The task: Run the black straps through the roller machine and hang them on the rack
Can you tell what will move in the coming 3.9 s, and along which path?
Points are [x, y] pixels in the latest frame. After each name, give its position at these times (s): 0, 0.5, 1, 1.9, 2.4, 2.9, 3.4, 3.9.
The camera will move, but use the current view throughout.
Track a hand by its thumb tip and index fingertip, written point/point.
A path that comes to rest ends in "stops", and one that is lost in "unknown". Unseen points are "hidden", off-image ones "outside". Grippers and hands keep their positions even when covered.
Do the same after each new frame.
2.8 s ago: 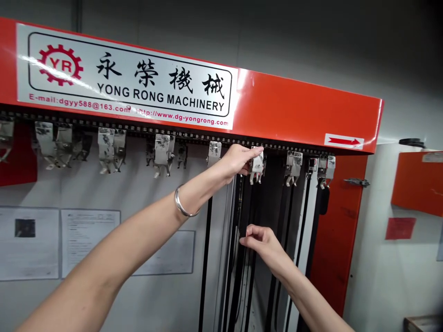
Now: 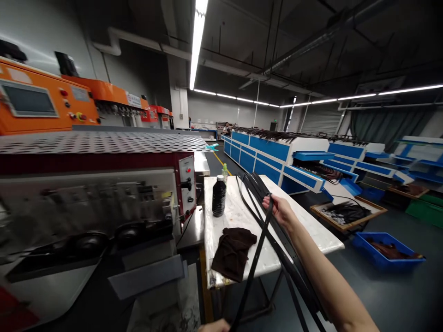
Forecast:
black strap: [258, 251] [187, 240] [11, 214] outside [10, 153] [41, 157] [75, 191] [144, 187]

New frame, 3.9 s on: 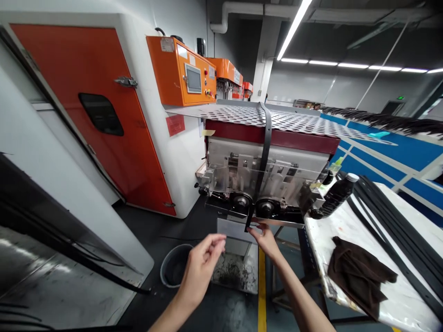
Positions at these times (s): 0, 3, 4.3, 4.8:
black strap: [265, 157] [246, 225] [230, 277] hidden
right hand: [249, 227]/[250, 222] [249, 221]/[249, 217] [231, 269]/[235, 271] unknown

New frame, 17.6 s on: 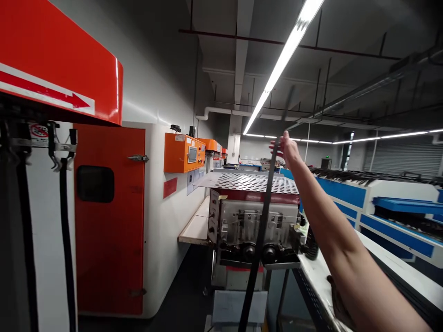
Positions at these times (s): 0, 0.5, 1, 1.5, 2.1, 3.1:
black strap: [266, 207] [271, 214] [267, 180] [261, 193] [267, 204] [261, 218]
right hand: [291, 130]/[275, 138] [273, 235]/[274, 243] [265, 192]/[268, 196] [260, 202]/[264, 207] [274, 217]/[275, 216] [265, 302]/[265, 303]

